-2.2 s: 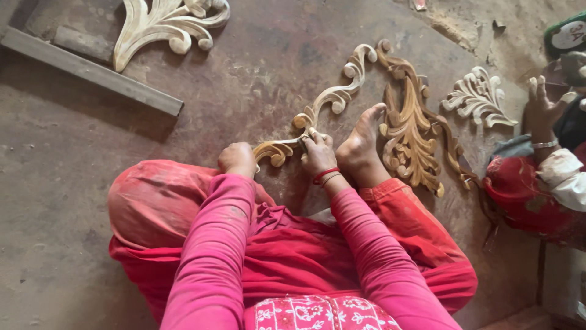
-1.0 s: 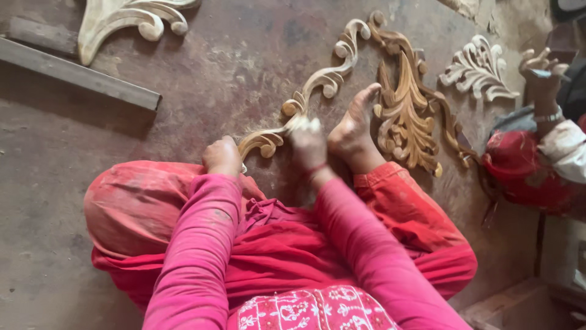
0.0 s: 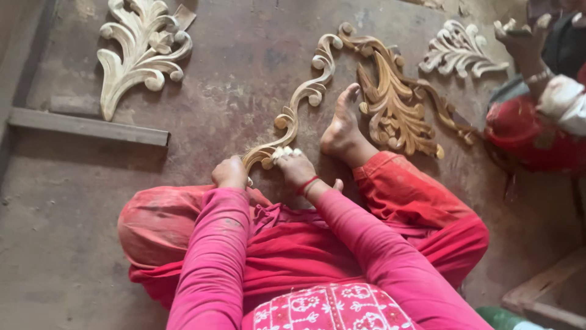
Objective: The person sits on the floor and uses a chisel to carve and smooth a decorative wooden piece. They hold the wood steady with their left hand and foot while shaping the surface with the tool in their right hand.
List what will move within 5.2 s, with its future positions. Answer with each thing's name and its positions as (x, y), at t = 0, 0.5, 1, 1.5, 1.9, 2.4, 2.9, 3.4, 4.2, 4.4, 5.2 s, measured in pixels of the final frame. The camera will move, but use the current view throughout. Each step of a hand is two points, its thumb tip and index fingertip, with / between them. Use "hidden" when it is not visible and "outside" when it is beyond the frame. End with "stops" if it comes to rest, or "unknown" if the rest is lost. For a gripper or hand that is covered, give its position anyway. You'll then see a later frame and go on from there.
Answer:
long pale carved wooden scroll: (295, 105) (298, 100) (299, 98) (300, 87) (301, 89) (298, 81) (301, 86) stops
small dark piece of sandpaper: hidden hidden (284, 148) (292, 128) (288, 130) (273, 118) (289, 130) (278, 118) (283, 126) (302, 123) (272, 139)
left hand: (246, 183)/(237, 167) (252, 168)/(245, 154) (249, 150)/(249, 149) (254, 135)/(252, 131) (258, 139)/(253, 133) (260, 141)/(253, 134) (257, 135)/(253, 131) (256, 136)/(254, 133) (253, 136)/(250, 132) (251, 134)/(249, 132) (260, 152)/(250, 133)
right hand: (287, 159)/(280, 149) (290, 164)/(282, 153) (280, 155)/(291, 137) (284, 132)/(296, 123) (275, 130)/(281, 120) (273, 127)/(282, 122) (281, 133)/(289, 125) (277, 128)/(288, 120) (278, 130)/(287, 120) (286, 126)/(294, 120) (276, 145)/(271, 137)

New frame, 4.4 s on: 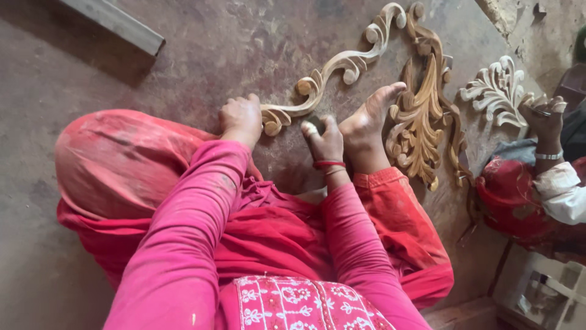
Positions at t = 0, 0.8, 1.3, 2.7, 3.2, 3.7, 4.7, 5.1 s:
small dark piece of sandpaper: (315, 124) (276, 130) (266, 115) (294, 113) (288, 111) (306, 122) (272, 123) (281, 131)
left hand: (249, 109)/(248, 105) (252, 134)/(249, 107) (252, 118)/(249, 105) (249, 120)/(245, 110) (251, 127)/(245, 109) (248, 128)/(242, 107) (243, 123)/(238, 106) (248, 128)/(240, 109)
right hand: (296, 120)/(307, 116) (278, 139)/(277, 128) (279, 135)/(275, 129) (290, 115)/(298, 105) (289, 112)/(294, 106) (299, 122)/(306, 110) (276, 136)/(278, 121) (285, 137)/(288, 120)

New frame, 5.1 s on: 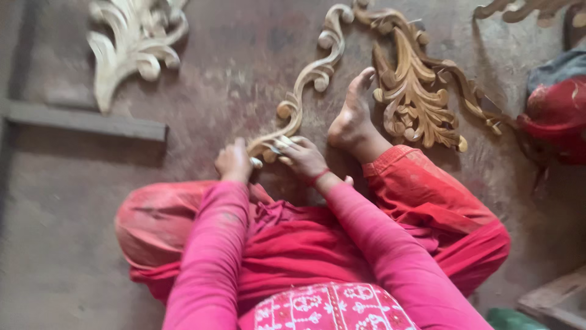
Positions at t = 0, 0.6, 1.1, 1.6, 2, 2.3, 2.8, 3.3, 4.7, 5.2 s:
long pale carved wooden scroll: (299, 90) (319, 79) (315, 80) (311, 84) (312, 84) (315, 83) (312, 76) (313, 67) (319, 77) (317, 69)
small dark piece of sandpaper: (275, 149) (233, 99) (291, 119) (295, 119) (296, 116) (303, 113) (310, 99) (311, 79) (307, 122) (272, 93)
left hand: (252, 156)/(240, 142) (230, 77)/(232, 73) (292, 125)/(284, 116) (296, 132)/(289, 122) (297, 128)/(294, 121) (306, 120)/(296, 115) (314, 103)/(301, 101) (314, 85)/(305, 83) (297, 128)/(298, 120) (277, 104)/(270, 95)
right hand: (281, 153)/(278, 138) (254, 170)/(251, 160) (229, 169)/(228, 166) (230, 168)/(228, 164) (236, 166)/(232, 162) (233, 166)/(226, 159) (234, 168)/(226, 164) (240, 166)/(232, 160) (239, 172)/(233, 164) (237, 172)/(234, 164)

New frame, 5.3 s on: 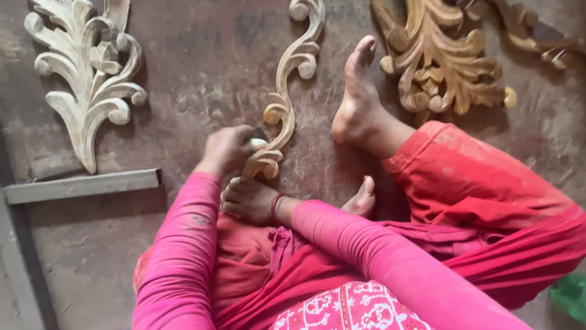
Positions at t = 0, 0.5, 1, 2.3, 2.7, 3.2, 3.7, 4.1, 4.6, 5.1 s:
long pale carved wooden scroll: (282, 88) (280, 95) (278, 102) (277, 97) (282, 100) (280, 96) (282, 99) (279, 95) (280, 93) (276, 81)
small dark piece of sandpaper: (255, 137) (281, 117) (280, 152) hidden hidden hidden hidden hidden (276, 127) (282, 122)
left hand: (264, 146)/(254, 136) (279, 125)/(276, 125) (278, 161)/(274, 155) (295, 181)/(258, 144) (299, 176)/(263, 143) (297, 176)/(262, 142) (295, 174)/(262, 139) stops
right hand: (231, 223)/(226, 214) (231, 228)/(220, 220) (227, 233)/(219, 226) (283, 148)/(267, 132) (276, 142)/(261, 123) (275, 146)/(263, 131) (295, 149)/(280, 138) (284, 146)/(272, 127) (285, 137)/(276, 123) (283, 130)/(269, 117)

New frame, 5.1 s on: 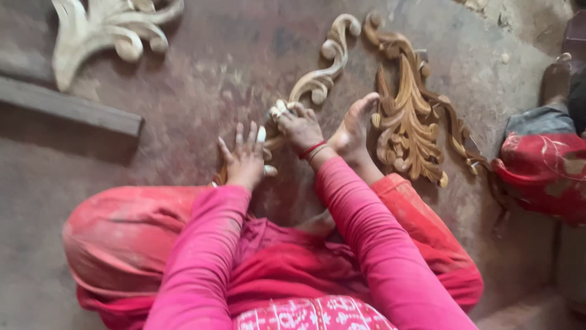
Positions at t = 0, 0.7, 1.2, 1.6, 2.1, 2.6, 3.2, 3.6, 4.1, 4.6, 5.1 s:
long pale carved wooden scroll: (295, 94) (292, 107) (293, 109) (292, 106) (294, 104) (309, 96) (302, 108) (305, 105) (303, 103) stops
small dark piece of sandpaper: (287, 130) (293, 127) (302, 128) (289, 121) (285, 136) (258, 144) (272, 130) (273, 126) (262, 133) (273, 149) (254, 145)
left hand: (277, 177)/(261, 135) (278, 179)/(261, 137) (278, 179)/(262, 138) (279, 181)/(262, 140) (270, 146)/(250, 126) (262, 114)/(262, 115) (282, 118)/(269, 113) (282, 119)/(274, 113) (274, 124)/(264, 120) (280, 119)/(271, 118) (291, 110)/(284, 108)
right hand: (287, 136)/(280, 119) (285, 136)/(308, 114) (292, 128)/(301, 124) (286, 123)/(296, 119) (271, 138)/(277, 137) (311, 93)/(316, 87) (303, 76)/(312, 63) stops

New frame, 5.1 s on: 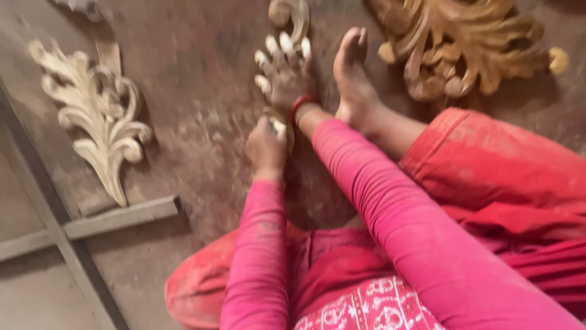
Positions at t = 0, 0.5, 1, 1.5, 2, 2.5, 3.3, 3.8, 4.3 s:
long pale carved wooden scroll: (284, 105) (275, 115) (243, 138) (262, 130) (261, 129) (268, 104) (249, 95) outside (31, 281)
small dark piece of sandpaper: (267, 182) (238, 199) (266, 191) (250, 213) (267, 206) (404, 164) (399, 182) (418, 209) (393, 198)
left hand: (279, 124)/(273, 125) (213, 180)/(220, 176) (252, 215)/(243, 212) (254, 217)/(246, 213) (260, 223)/(246, 221) (284, 126)/(261, 103) (250, 104)/(245, 102) unknown
right hand: (261, 84)/(262, 61) (257, 99)/(256, 73) (275, 204)/(259, 183) (257, 205)/(250, 200) (282, 208)/(274, 199) (427, 175)/(412, 155) (413, 195)/(403, 177) (432, 221)/(424, 205) (408, 209)/(401, 192)

